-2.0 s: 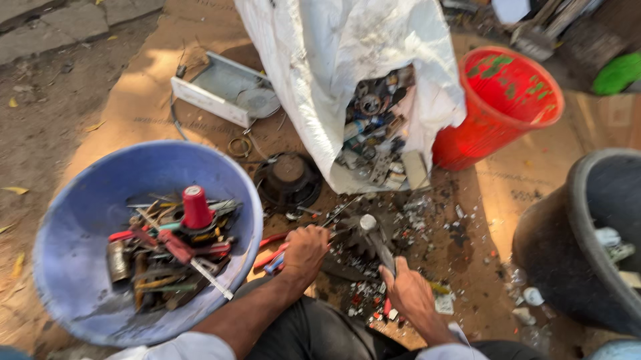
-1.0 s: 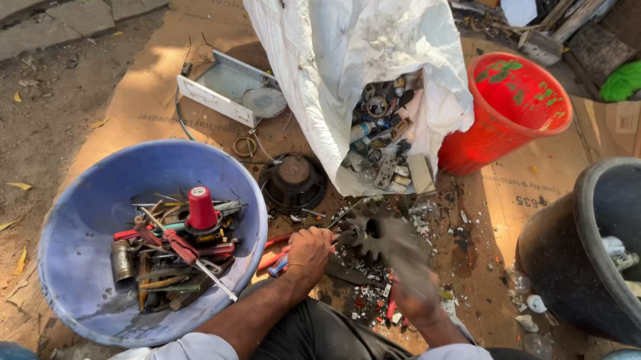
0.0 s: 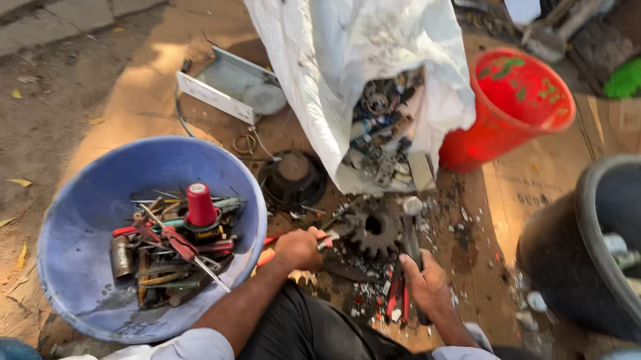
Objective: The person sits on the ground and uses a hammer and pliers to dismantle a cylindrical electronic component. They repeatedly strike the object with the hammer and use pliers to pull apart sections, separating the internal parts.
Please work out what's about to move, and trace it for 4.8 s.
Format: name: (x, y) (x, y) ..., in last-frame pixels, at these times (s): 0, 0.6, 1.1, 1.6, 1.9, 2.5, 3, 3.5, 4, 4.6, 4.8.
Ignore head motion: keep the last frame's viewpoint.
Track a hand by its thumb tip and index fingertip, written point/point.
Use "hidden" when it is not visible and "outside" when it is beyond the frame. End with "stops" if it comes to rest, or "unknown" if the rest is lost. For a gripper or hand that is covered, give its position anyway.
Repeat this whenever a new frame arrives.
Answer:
metal hammer: (412, 238) (420, 236) (403, 232) (388, 239) (415, 241) (388, 246) (402, 265) stops
red-handled pliers: (327, 238) (329, 240) (327, 242) (326, 242) (333, 241) (329, 243) (335, 234) (352, 264) (339, 263) (338, 264) (323, 264)
small cylindrical electronic component: (353, 227) (360, 222) (359, 224) (362, 229) (364, 232) (359, 231) (376, 230) (388, 274) (409, 276) (393, 263) (381, 268)
left hand: (312, 259)/(312, 241) (318, 262)/(319, 254) (315, 264)/(316, 260) (331, 251)/(317, 263) (318, 251)/(319, 236) (320, 256)/(318, 245) (321, 237)/(324, 226) (335, 256)/(348, 245) (325, 272)/(335, 254) (341, 278)/(341, 256) (381, 278)/(380, 262)
right hand: (404, 257)/(409, 258) (404, 272)/(404, 270) (398, 262)/(406, 258) (385, 266)/(394, 262) (402, 266)/(405, 269) (387, 264)/(392, 272) (386, 271)/(386, 281) (390, 285)/(392, 272) (410, 284)/(411, 266) (401, 274)/(399, 261) (388, 272)/(385, 263)

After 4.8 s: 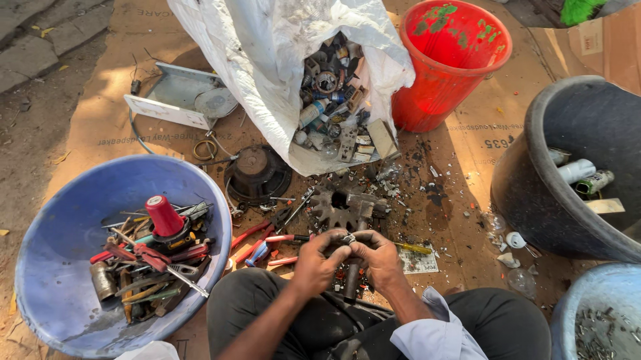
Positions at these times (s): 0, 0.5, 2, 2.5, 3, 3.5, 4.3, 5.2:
red-handled pliers: (297, 249) (297, 249) (331, 244) (346, 266) (345, 258) (338, 263) (340, 262) (337, 269)
small cylindrical electronic component: (348, 239) (340, 235) (284, 200) (297, 208) (308, 222) (313, 227) (325, 219) (325, 227)
left hand: (345, 248)/(344, 234) (332, 231)/(339, 232) (274, 206)/(273, 205) (291, 203)/(295, 207) (303, 208)/(314, 210) (314, 214)/(319, 219) (321, 215)/(334, 223) (314, 216)/(332, 224)
right hand: (356, 242)/(353, 234) (351, 241)/(346, 234) (332, 240)/(329, 243) (351, 293)/(345, 278) (348, 289)/(345, 254) (346, 292)/(340, 265) (346, 300)/(339, 288) (341, 302)/(333, 293)

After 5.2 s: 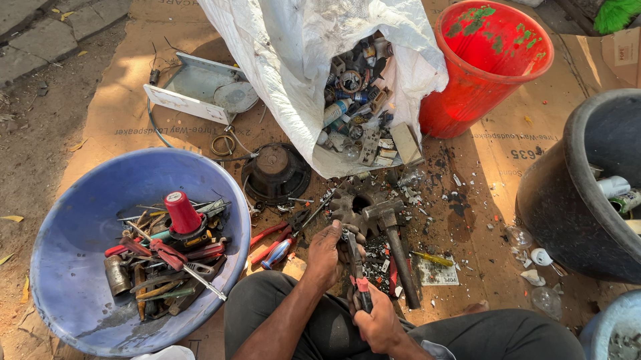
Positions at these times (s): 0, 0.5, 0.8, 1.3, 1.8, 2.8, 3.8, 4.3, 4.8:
metal hammer: (393, 237) (393, 237) (393, 237) (393, 237) (382, 232) (379, 219) (487, 236) (375, 206) (367, 213)
red-handled pliers: (359, 280) (370, 260) (357, 250) (322, 231) (308, 231) (310, 230) (316, 226) stops
small cylindrical electronic component: (347, 234) (363, 219) (345, 217) (347, 213) (336, 217) (336, 219) (345, 214) (340, 209) (342, 209)
left hand: (336, 222)/(354, 232) (371, 258)/(369, 261) (371, 261)/(352, 253) (321, 234)/(308, 231) (310, 239)/(301, 229) (299, 250)/(295, 237) (317, 230)/(305, 233) (315, 229)/(304, 233) (315, 227)/(306, 228)
right hand: (360, 313)/(352, 303) (358, 294)/(354, 284) (341, 286)/(342, 287) (380, 266)/(389, 248) (380, 241)/(371, 243) (381, 236)/(390, 234) (409, 241)/(412, 223) (376, 231)/(388, 216) (374, 234)/(386, 222)

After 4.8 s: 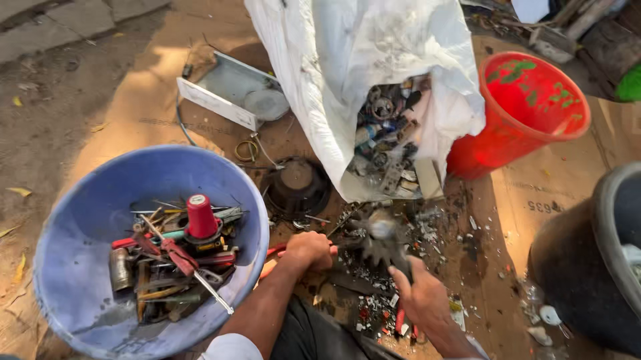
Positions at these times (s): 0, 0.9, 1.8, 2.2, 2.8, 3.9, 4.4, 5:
metal hammer: (389, 243) (458, 258) (407, 246) (383, 249) (380, 246) (376, 241) (456, 238) (403, 257)
right hand: (395, 267)/(407, 256) (423, 274)/(418, 276) (407, 261)/(400, 275) (391, 256)/(390, 267) (385, 255)/(388, 274) (380, 250)/(384, 265) (436, 269)/(425, 272) (396, 280)/(412, 269)

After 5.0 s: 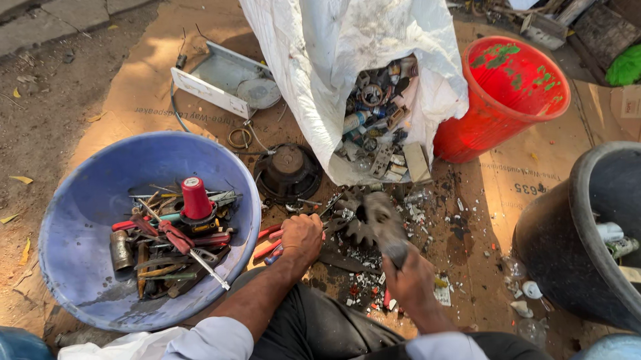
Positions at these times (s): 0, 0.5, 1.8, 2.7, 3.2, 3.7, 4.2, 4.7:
metal hammer: (389, 232) (404, 219) (486, 243) (379, 226) (385, 219) (489, 267) (405, 222) (376, 264)
red-handled pliers: (324, 230) (328, 229) (330, 233) (328, 232) (329, 229) (328, 231) (328, 235) (338, 258)
small cylindrical electronic component: (350, 215) (352, 214) (355, 215) hidden hidden (354, 214) (356, 216) (381, 228)
left hand: (316, 231)/(308, 225) (325, 233)/(312, 225) (320, 230)/(314, 228) (329, 234)/(318, 226) (330, 234)/(318, 228) (327, 233)/(314, 227) (322, 245)/(317, 236) (339, 280)/(339, 275)
right hand: (383, 254)/(399, 244) (395, 246)/(407, 243) (420, 246)/(417, 247) (376, 251)/(387, 254) (379, 257)/(386, 259) (393, 252)/(401, 249) (391, 258)/(396, 258) (363, 291)/(363, 288)

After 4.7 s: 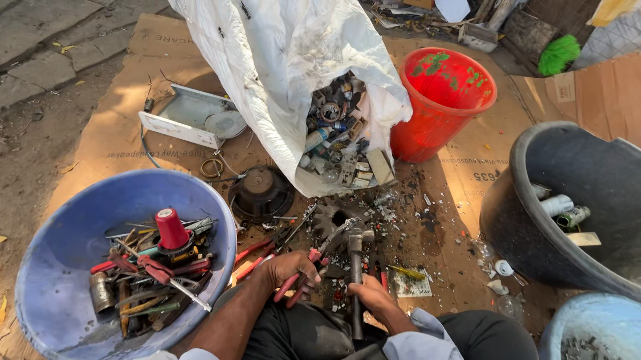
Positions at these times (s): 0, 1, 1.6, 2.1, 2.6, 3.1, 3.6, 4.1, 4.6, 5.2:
metal hammer: (356, 260) (358, 259) (358, 259) (358, 259) (358, 259) (358, 259) (358, 259) (363, 247) (352, 226) (360, 220)
red-handled pliers: (316, 257) (339, 289) (340, 289) (340, 289) (340, 286) (346, 287) (319, 254) (313, 241) stops
small cylindrical electronic component: (352, 223) (368, 251) (364, 250) (362, 251) (362, 251) (359, 248) (332, 222) (329, 221) hidden hidden
left hand: (319, 277)/(318, 273) (343, 311)/(342, 277) (347, 311)/(348, 315) (348, 312)/(352, 313) (343, 302)/(338, 277) (349, 303)/(344, 277) (321, 268)/(315, 256) (313, 248)/(304, 243) (309, 253)/(305, 243) (315, 251)/(311, 243)
right hand: (348, 287)/(348, 286) (375, 254)/(374, 251) (368, 254)/(368, 254) (367, 253)/(369, 253) (368, 252)/(369, 252) (365, 251)/(365, 251) (367, 260)/(374, 250) (357, 260)/(358, 264) (363, 247)/(370, 241) (368, 240)/(380, 235)

